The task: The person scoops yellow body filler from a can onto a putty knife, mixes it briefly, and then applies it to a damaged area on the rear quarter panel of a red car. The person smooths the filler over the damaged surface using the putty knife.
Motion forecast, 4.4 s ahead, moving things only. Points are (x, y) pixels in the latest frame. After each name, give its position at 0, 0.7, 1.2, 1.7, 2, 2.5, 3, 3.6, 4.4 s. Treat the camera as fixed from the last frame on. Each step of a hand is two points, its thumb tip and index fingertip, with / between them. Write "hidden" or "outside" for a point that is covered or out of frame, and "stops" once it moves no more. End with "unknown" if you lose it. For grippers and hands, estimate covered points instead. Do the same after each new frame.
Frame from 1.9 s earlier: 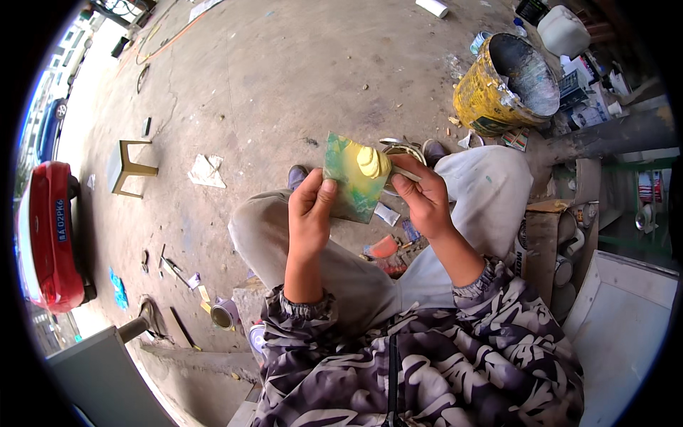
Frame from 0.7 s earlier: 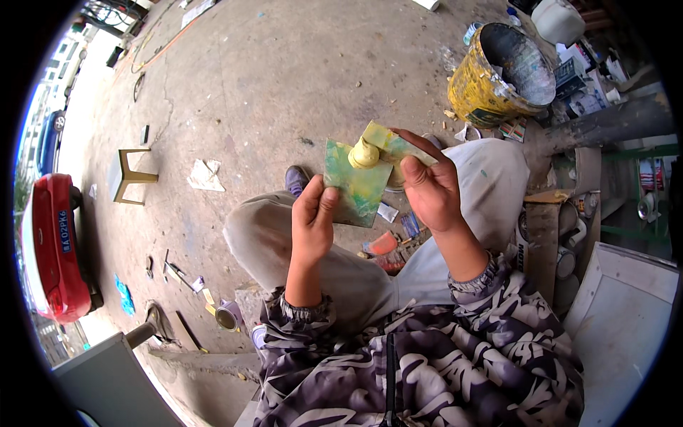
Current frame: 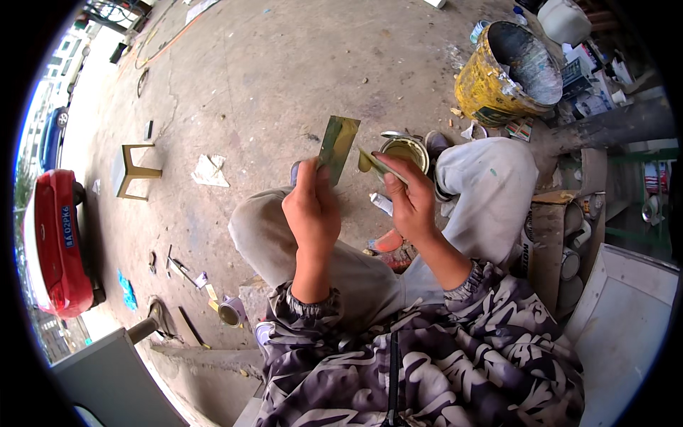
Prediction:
green-stained square metal scraper: (336, 149) (346, 157) (361, 170) (372, 169) (362, 161) (341, 148) (337, 154) (350, 159) (342, 163)
wide rectangular metal putty scraper: (382, 167) (386, 152) (424, 141) (429, 130) (406, 168) (370, 172) (380, 169) (407, 148) (366, 177)
left hand: (323, 173)/(324, 163) (332, 177)/(333, 165) (337, 179)/(337, 190) (349, 177)/(349, 187) (340, 169)/(340, 178) (326, 172)/(323, 163) (319, 173)/(318, 171) (333, 174)/(332, 172) (325, 184)/(325, 179)
right hand: (388, 173)/(378, 153) (392, 160)/(380, 140) (449, 145)/(433, 109) (452, 131)/(436, 101) (412, 170)/(402, 151) (385, 181)/(374, 165) (387, 176)/(379, 158) (413, 157)/(407, 136) (373, 183)/(362, 170)

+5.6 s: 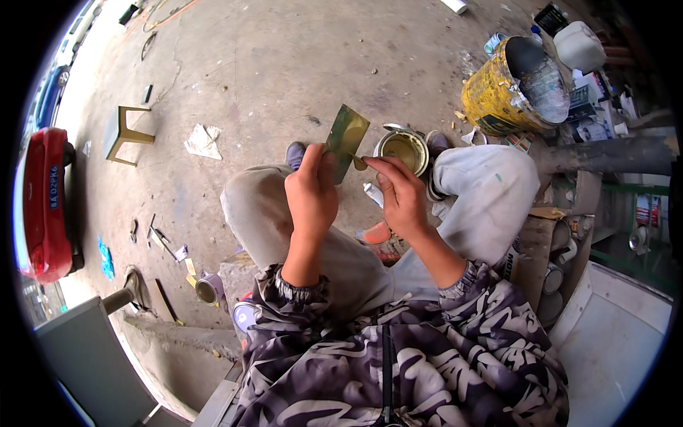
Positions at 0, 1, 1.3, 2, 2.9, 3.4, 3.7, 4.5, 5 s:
green-stained square metal scraper: (346, 140) (361, 159) (358, 140) (341, 135) (261, 101) hidden hidden hidden hidden
wide rectangular metal putty scraper: (371, 167) (406, 159) (378, 141) (366, 160) (394, 98) hidden hidden hidden hidden
left hand: (329, 157)/(327, 154) (337, 160)/(342, 171) (342, 158)/(341, 156) (321, 155)/(322, 149) (247, 101)/(257, 100) unknown
right hand: (385, 172)/(372, 157) (404, 161)/(397, 143) (391, 157)/(383, 138) (381, 165)/(369, 148) (400, 85)/(392, 83) unknown

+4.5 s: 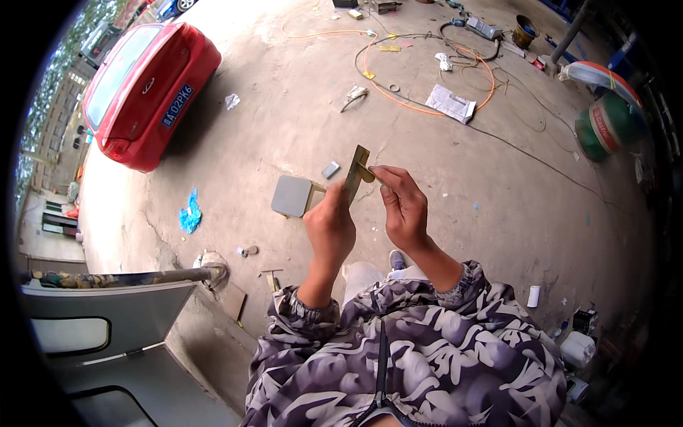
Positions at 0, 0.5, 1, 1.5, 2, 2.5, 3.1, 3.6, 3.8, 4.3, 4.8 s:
green-stained square metal scraper: (355, 175) (312, 67) (301, 12) outside outside outside outside outside outside outside (194, 3)
wide rectangular metal putty scraper: (375, 175) (340, 29) (320, 2) outside outside outside outside outside outside outside (195, 1)
left hand: (344, 194)/(348, 185) (297, 68)/(303, 70) (296, 18)/(297, 16) (268, 1)/(268, 0) outside outside outside outside outside outside (195, 2)/(194, 3)
right hand: (388, 186)/(378, 170) (350, 27)/(343, 17) (323, 3)/outside outside outside outside outside outside outside outside outside/(195, 0)

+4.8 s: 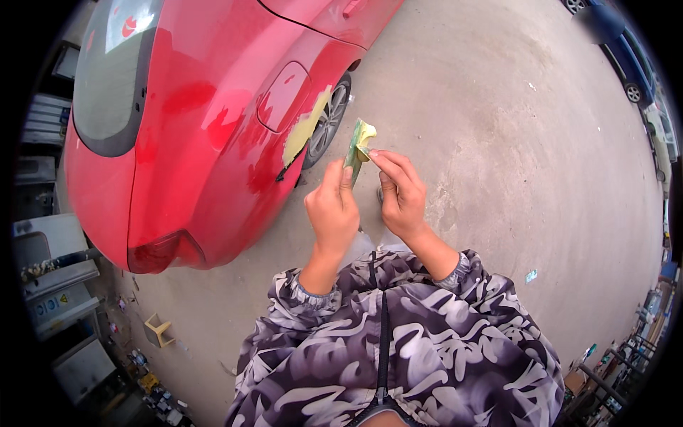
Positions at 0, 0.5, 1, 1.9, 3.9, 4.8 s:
green-stained square metal scraper: (356, 149) (297, 188) (324, 183) (349, 171) (334, 176) (334, 174)
wide rectangular metal putty scraper: (374, 156) (358, 150) (352, 144) (294, 144) (293, 149) (296, 142)
left hand: (348, 171)/(348, 163) (286, 189)/(291, 183) (318, 182)/(322, 184) (344, 169)/(350, 165) (328, 177)/(331, 176) (329, 175)/(333, 173)
right hand: (384, 171)/(373, 155) (362, 137)/(354, 134) (356, 138)/(350, 133) (301, 146)/(288, 152) (299, 154)/(289, 159) (303, 147)/(295, 155)

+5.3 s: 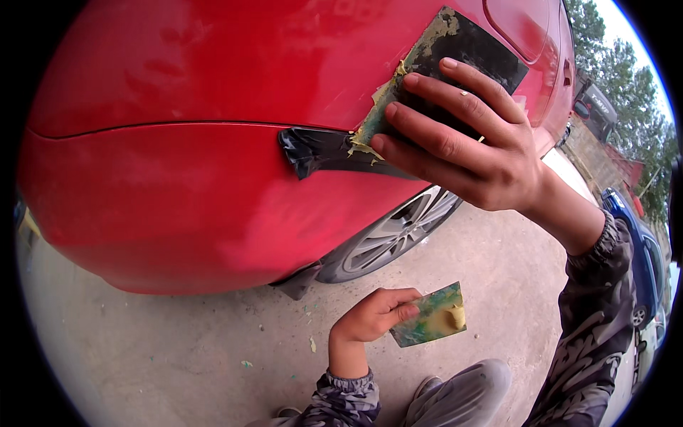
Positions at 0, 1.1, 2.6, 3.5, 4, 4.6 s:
green-stained square metal scraper: (429, 315) (427, 299) (392, 269) (420, 279) (419, 282) (432, 278)
wide rectangular metal putty scraper: (443, 91) (517, 143) (533, 148) (526, 106) (500, 166) (479, 268)
left hand: (419, 310)/(422, 310) (407, 298)/(412, 293) (379, 287)/(381, 286) (404, 291)/(405, 287) (404, 292)/(404, 275) (410, 290)/(415, 273)
right hand: (418, 146)/(387, 137) (503, 183)/(487, 167) (527, 181)/(515, 153) (511, 138)/(496, 108) (504, 195)/(494, 171) (484, 274)/(473, 254)

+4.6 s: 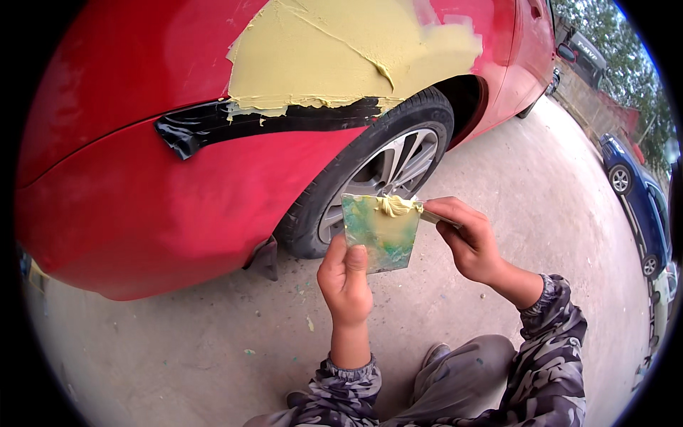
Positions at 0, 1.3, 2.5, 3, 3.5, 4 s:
green-stained square metal scraper: (381, 233) (421, 238) (423, 240) (417, 239) (409, 242) (390, 236)
wide rectangular metal putty scraper: (438, 218) (449, 25) outside outside (435, 42) (430, 109)
left hand: (357, 246)/(364, 230) (407, 245)/(404, 246) (408, 242)/(404, 243) (403, 239)/(401, 241) (392, 244)/(392, 248) (369, 242)/(376, 247)
right hand: (447, 223)/(425, 203) (492, 54)/(459, 18) (433, 23)/outside (437, 30)/(392, 1) (430, 73)/(401, 45) (460, 136)/(441, 106)

